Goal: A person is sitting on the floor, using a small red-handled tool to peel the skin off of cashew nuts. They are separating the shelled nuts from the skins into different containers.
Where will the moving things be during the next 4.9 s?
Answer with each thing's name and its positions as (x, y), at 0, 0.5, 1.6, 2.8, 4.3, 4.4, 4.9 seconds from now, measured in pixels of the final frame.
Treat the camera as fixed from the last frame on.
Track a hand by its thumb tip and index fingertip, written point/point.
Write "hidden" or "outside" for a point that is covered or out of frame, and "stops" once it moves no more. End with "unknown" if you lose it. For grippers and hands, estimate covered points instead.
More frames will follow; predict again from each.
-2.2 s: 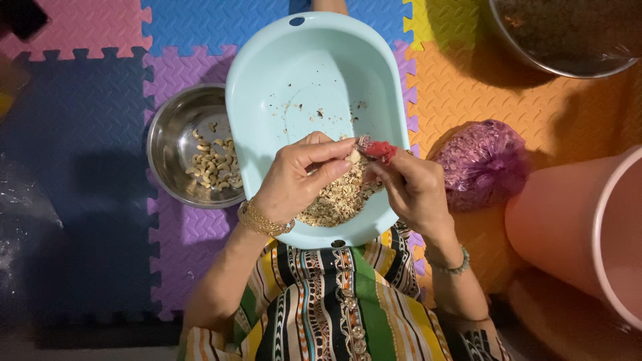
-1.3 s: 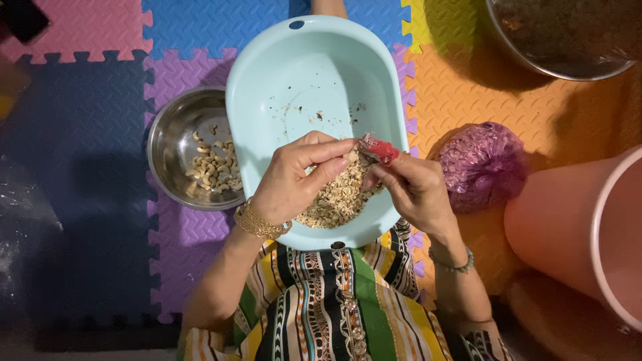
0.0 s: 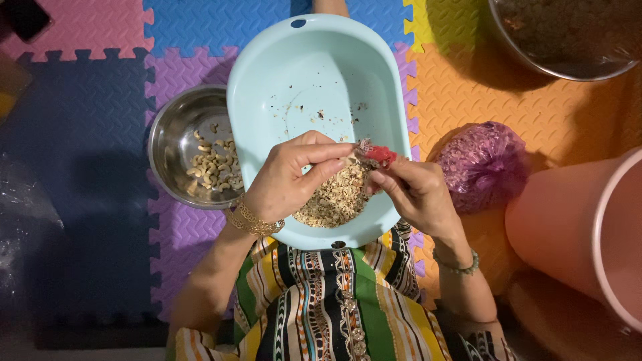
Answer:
small red-handled peeling knife: (375, 160) (371, 162) (377, 158) (372, 158) (387, 152) (382, 152) (370, 156)
cashew nut: (350, 158) (348, 161) (354, 149) (349, 150) (355, 142) (357, 145) (356, 153)
left hand: (339, 163)/(360, 145) (338, 164)/(358, 147) (345, 154)/(360, 134) (348, 159)/(343, 116) (354, 156)/(357, 123) (355, 161)/(357, 124) (353, 164)/(352, 116)
right hand: (372, 176)/(363, 162) (371, 174)/(362, 158) (377, 170)/(365, 151) (371, 170)/(361, 150) (379, 165)/(368, 146) (373, 166)/(363, 148) (374, 169)/(363, 169)

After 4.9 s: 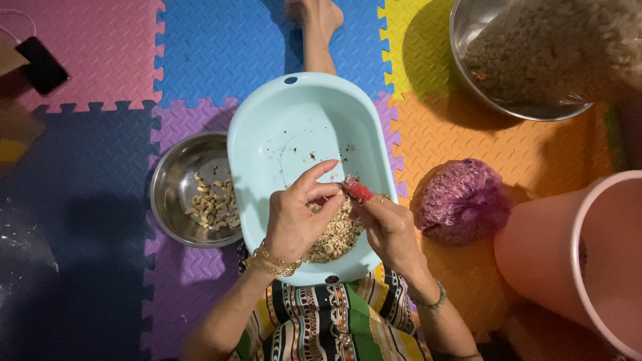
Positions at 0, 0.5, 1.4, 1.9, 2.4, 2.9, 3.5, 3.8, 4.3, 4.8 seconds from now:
small red-handled peeling knife: (356, 196) (353, 200) (374, 200) (372, 200) (367, 201) (361, 204) (352, 211) stops
cashew nut: hidden hidden hidden hidden hidden (328, 193) (337, 205) (337, 212) (334, 199) (339, 196)
left hand: (339, 203)/(336, 161) (338, 206)/(334, 171) (333, 179)/(341, 171) (324, 178)/(328, 171) (314, 197)/(321, 193) (320, 197)/(327, 189) (328, 208)/(336, 195) (331, 212)/(340, 198) (330, 205)/(335, 193) (331, 201)/(335, 190)
right hand: (359, 207)/(350, 207) (356, 209)/(347, 199) (376, 204)/(371, 190) (375, 204)/(370, 191) (369, 206)/(365, 193) (359, 211)/(349, 203) (349, 222)/(343, 232) (346, 224)/(341, 233) (353, 225)/(343, 208) (355, 222)/(347, 203)

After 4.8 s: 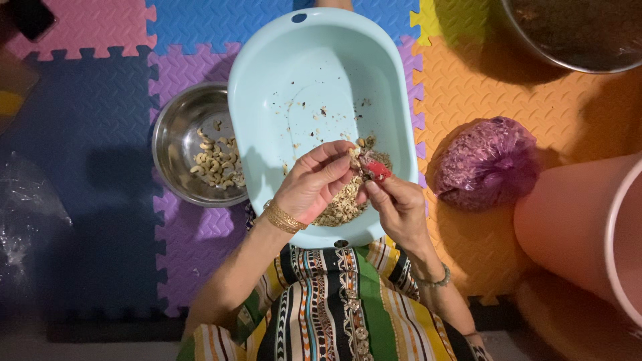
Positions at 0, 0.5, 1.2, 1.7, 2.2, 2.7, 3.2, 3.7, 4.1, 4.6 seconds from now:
small red-handled peeling knife: (372, 173) (377, 174) (381, 169) (375, 168) (374, 168) (377, 166) (377, 165) (376, 164) (377, 167) (385, 160)
left hand: (345, 160)/(349, 148) (347, 164)/(351, 149) (344, 158)/(352, 142) (348, 164)/(356, 144) (341, 163)/(348, 146) (345, 162)/(350, 144) (345, 161)/(351, 145) (344, 160)/(350, 144) (348, 154)/(353, 136) (348, 157)/(354, 141)
right hand: (371, 185)/(363, 163) (374, 181)/(365, 166) (381, 182)/(371, 163) (373, 181)/(364, 153) (372, 183)/(363, 164) (372, 179)/(361, 172) (374, 180)/(365, 153) (372, 176)/(363, 155) (372, 176)/(365, 165) (384, 171)/(373, 143)

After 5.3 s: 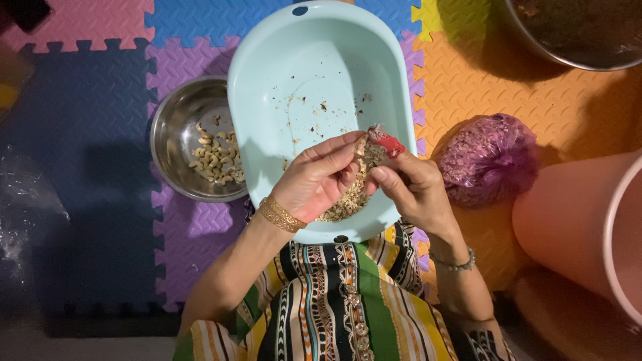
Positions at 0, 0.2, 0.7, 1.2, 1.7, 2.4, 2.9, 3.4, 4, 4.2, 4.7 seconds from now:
right hand: (378, 169)/(368, 146) (375, 170)/(365, 150) (374, 165)/(369, 137) (372, 160)/(365, 148) (372, 162)/(363, 155) (381, 157)/(375, 139) (382, 151)/(371, 134) (383, 162)/(369, 143) (383, 173)/(368, 155) (384, 171)/(368, 154) (374, 174)/(363, 151)

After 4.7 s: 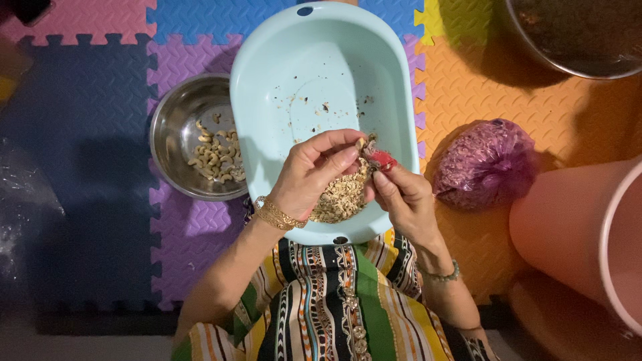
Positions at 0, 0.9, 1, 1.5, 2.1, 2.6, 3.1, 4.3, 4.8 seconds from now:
small red-handled peeling knife: (378, 164) (379, 163) (379, 163) (384, 161) (383, 161) (384, 158) (382, 160) (382, 159) (392, 155)
cashew nut: (360, 143) (359, 140) (360, 140) (362, 141) (365, 140) (366, 139) (366, 138) (368, 142) (373, 149)
left hand: (353, 154)/(362, 138) (356, 150)/(362, 138) (355, 150)/(362, 138) (357, 154)/(364, 140) (357, 155)/(364, 137) (358, 154)/(366, 134) (357, 153)/(364, 132) (358, 155)/(368, 134) (363, 158)/(377, 133)
right hand: (378, 176)/(366, 152) (378, 174)/(368, 158) (377, 174)/(366, 157) (379, 171)/(371, 154) (383, 164)/(373, 163) (383, 169)/(372, 164) (382, 167)/(373, 156) (384, 163)/(373, 157) (393, 167)/(379, 152)

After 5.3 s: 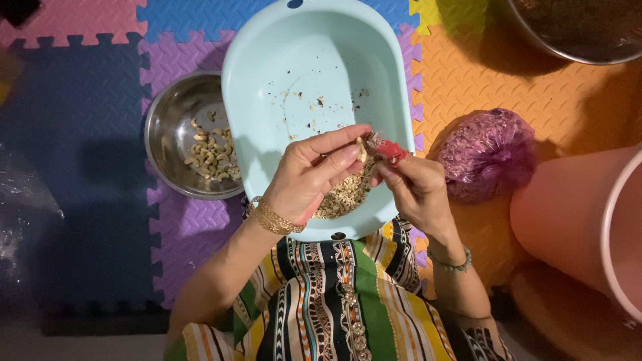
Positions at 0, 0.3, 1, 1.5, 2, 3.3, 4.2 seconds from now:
small red-handled peeling knife: (383, 155) (382, 158) (380, 157) (380, 155) (377, 154) (392, 144) (372, 152)
right hand: (381, 165)/(368, 155) (380, 170)/(367, 165) (381, 169)/(369, 152) (376, 167)/(368, 143) (373, 162)/(369, 145) (381, 157)/(374, 140) (377, 156)/(365, 155)

